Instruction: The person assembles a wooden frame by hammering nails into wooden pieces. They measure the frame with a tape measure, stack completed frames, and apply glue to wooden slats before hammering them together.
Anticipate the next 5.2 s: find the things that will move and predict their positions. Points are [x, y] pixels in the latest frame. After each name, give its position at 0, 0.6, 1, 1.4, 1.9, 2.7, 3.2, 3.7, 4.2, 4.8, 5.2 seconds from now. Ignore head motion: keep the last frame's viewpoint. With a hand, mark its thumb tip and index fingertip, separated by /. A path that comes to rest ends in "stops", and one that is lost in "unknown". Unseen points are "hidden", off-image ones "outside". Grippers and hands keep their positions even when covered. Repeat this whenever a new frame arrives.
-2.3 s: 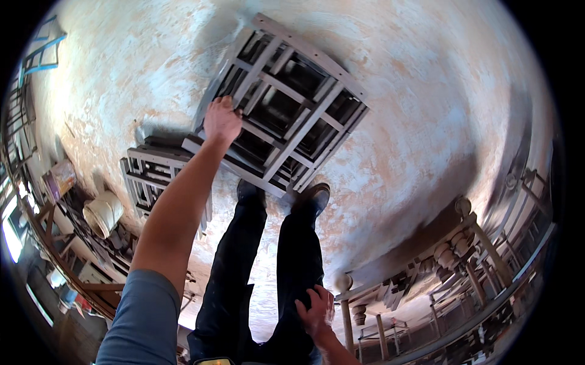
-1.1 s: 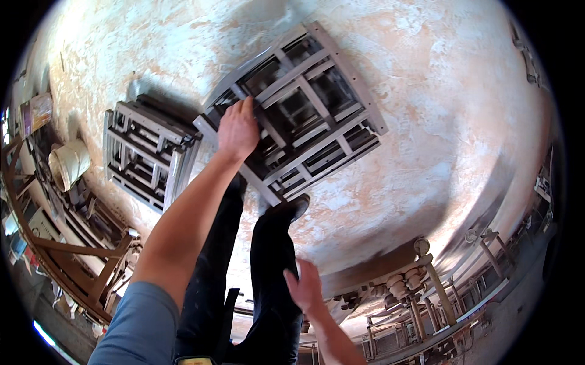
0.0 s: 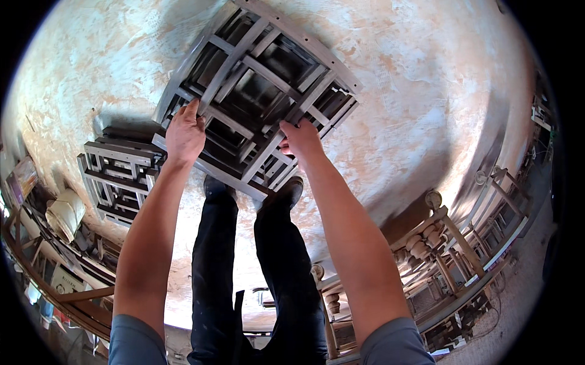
wooden frame with curved rails: [259, 102] [234, 135] [165, 190] [121, 197] [124, 188] [125, 193] [125, 192] [128, 192] stops
left hand: [200, 118]/[197, 100] [198, 150]/[189, 135] [156, 227]/[149, 215] [107, 220]/[100, 212] [110, 203]/[104, 194] [140, 225]/[141, 229] [135, 226]/[144, 229] [127, 233]/[142, 223] [127, 232]/[146, 228] stops
right hand: [282, 123]/[284, 125] [280, 143]/[283, 140] [186, 194]/[194, 181] [137, 209]/[143, 206] [139, 203]/[148, 202] [117, 160]/[116, 138] [119, 158]/[117, 140] [104, 150]/[120, 139] [108, 147]/[121, 138] [113, 145]/[125, 137] [114, 146]/[125, 137]

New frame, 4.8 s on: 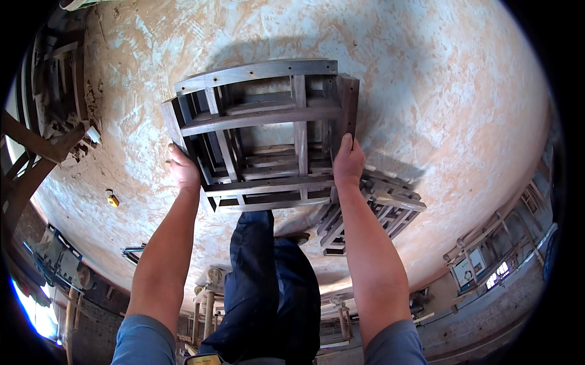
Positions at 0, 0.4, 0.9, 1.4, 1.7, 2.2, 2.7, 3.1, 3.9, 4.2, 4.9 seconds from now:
left hand: [172, 143]/[183, 152] [171, 144]/[183, 150] [170, 135]/[177, 143] [170, 139]/[180, 146] [173, 136]/[179, 141] [171, 139]/[185, 146] [172, 143]/[187, 149] [172, 143]/[185, 150] [171, 135]/[177, 135] [164, 131]/[174, 131] [180, 288]/[173, 280]
right hand: [347, 133]/[345, 135] [346, 134]/[345, 133] [350, 127]/[345, 128] [352, 127]/[346, 130] [354, 125]/[346, 129] [350, 128]/[347, 135] [350, 132]/[347, 136] [349, 134]/[345, 141] [348, 126]/[346, 128] [351, 129]/[363, 127] [289, 326]/[288, 322]

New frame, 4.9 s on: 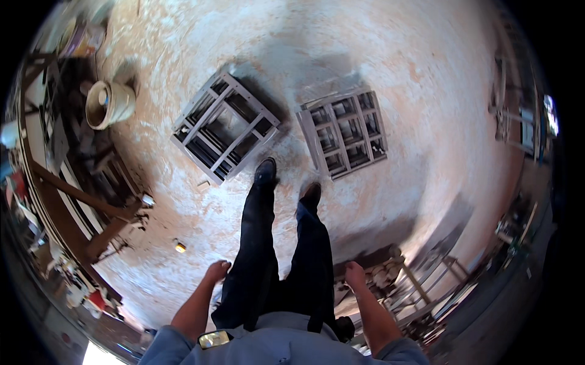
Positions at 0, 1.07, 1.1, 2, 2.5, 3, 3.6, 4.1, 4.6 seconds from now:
left hand: [229, 262]/[225, 262] [219, 255]/[212, 241] [224, 253]/[217, 240] [254, 309]/[258, 299] [255, 311]/[253, 302] [231, 332]/[232, 324] [188, 336]/[186, 327] [185, 328]/[185, 319] [190, 327]/[193, 318]
right hand: [347, 267]/[345, 265] [217, 319]/[214, 317] [210, 317]/[207, 315] [182, 320]/[178, 317] [198, 341]/[197, 336] [201, 340]/[200, 338] [203, 346]/[199, 342] [197, 341]/[198, 337] [198, 343]/[195, 337]

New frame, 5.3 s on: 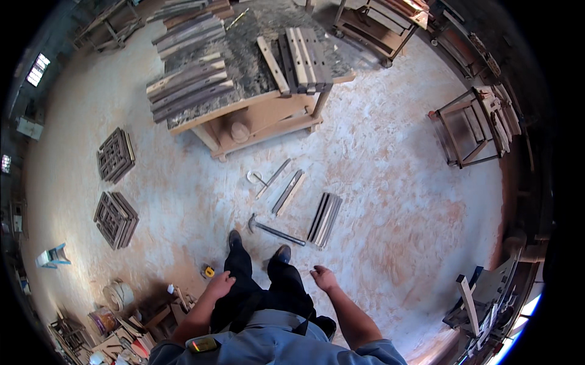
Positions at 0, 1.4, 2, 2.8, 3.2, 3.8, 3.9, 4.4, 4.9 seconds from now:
wooden slat with two mortises: [286, 64] [287, 67] [274, 62] [263, 55] [264, 56] [235, 52] [227, 60] [260, 161] [259, 251]
wooden slat with two mortises: [183, 26] [183, 26] [183, 26] [189, 27] [188, 25] [192, 46] [200, 55] [247, 154] [252, 251]
left hand: [234, 279]/[229, 275] [143, 190]/[145, 193] [144, 78]/[144, 76] [165, 42]/[163, 36] [163, 42]/[165, 38] [179, 68]/[182, 74] [188, 82]/[194, 88] [246, 200]/[245, 188] [254, 286]/[253, 273]
right hand: [310, 271]/[314, 267] [302, 107]/[301, 109] [297, 98]/[293, 103] [271, 86]/[271, 94] [266, 85]/[268, 94] [227, 88]/[227, 90] [220, 95]/[220, 96] [247, 216]/[251, 195] [267, 232]/[250, 239]

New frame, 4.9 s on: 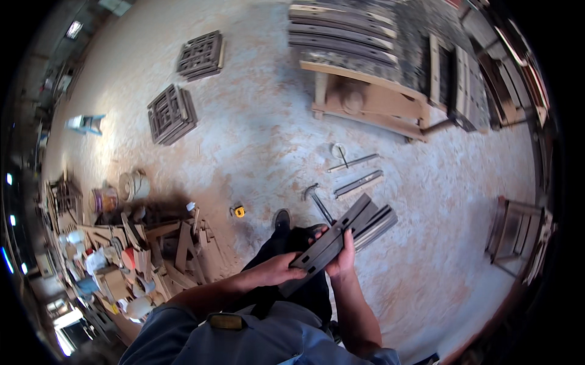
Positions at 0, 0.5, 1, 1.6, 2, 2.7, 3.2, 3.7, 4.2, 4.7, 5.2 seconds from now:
wooden slat with two mortises: [336, 245] [299, 231] [291, 281] [297, 264] [291, 174] [294, 175] [296, 169] stops
wooden slat with two mortises: [327, 239] [295, 229] [288, 279] [294, 263] [287, 173] [288, 172] [291, 163] [302, 165] stops
thin dark glue brush: [344, 158] [344, 158] [344, 158] [344, 158] [344, 158] [345, 156] [346, 149] [347, 153] [348, 154] [333, 154] [323, 158]
left hand: [306, 274]/[308, 258] [284, 266]/[276, 251] [274, 303]/[270, 293] [262, 289]/[264, 285] [280, 192]/[273, 185] [287, 188]/[279, 183] [288, 175]/[287, 174] [298, 169]/[300, 173] [296, 165]/[298, 169] stops
right hand: [351, 228]/[331, 225] [305, 242]/[299, 242] [330, 303]/[330, 297] [326, 293]/[322, 298] [349, 183]/[350, 183] [353, 160]/[355, 158] [347, 147]/[348, 147] [356, 148]/[352, 151] [362, 150]/[357, 154] [348, 152]/[345, 153] [333, 157]/[332, 157]

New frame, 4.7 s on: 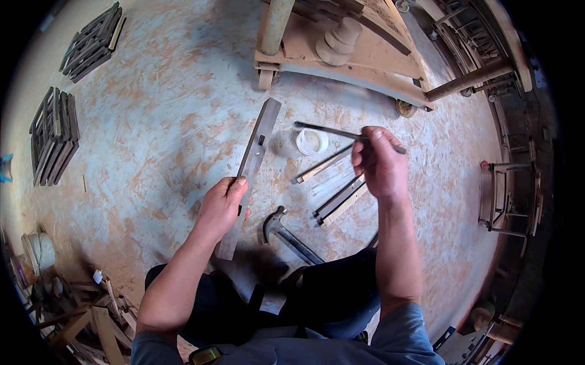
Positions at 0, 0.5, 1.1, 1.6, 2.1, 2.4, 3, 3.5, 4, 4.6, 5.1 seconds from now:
wooden slat with two mortises: [250, 173] [249, 178] [253, 178] [251, 181] [247, 177] [232, 161] [228, 156] [229, 156] [226, 158] [220, 159] [213, 161]
thin dark glue brush: [349, 135] [323, 152] [323, 161] [321, 156] [319, 152] [317, 161] [274, 203] [268, 209] [270, 206] [284, 203] [288, 201]
left hand: [242, 179]/[246, 186] [242, 186]/[244, 189] [248, 191]/[241, 194] [244, 184]/[251, 191] [240, 178]/[249, 188] [218, 156]/[234, 171] [213, 152]/[226, 163] [219, 156]/[225, 159] [211, 155]/[222, 162] [203, 157]/[224, 169] [198, 156]/[221, 166]
right hand: [373, 128]/[361, 131] [339, 145]/[330, 146] [327, 159]/[323, 159] [337, 148]/[327, 150] [338, 144]/[330, 146] [348, 158]/[336, 156] [290, 199]/[284, 196] [278, 213]/[279, 203] [285, 204]/[279, 201] [314, 192]/[301, 192] [315, 185]/[304, 189]

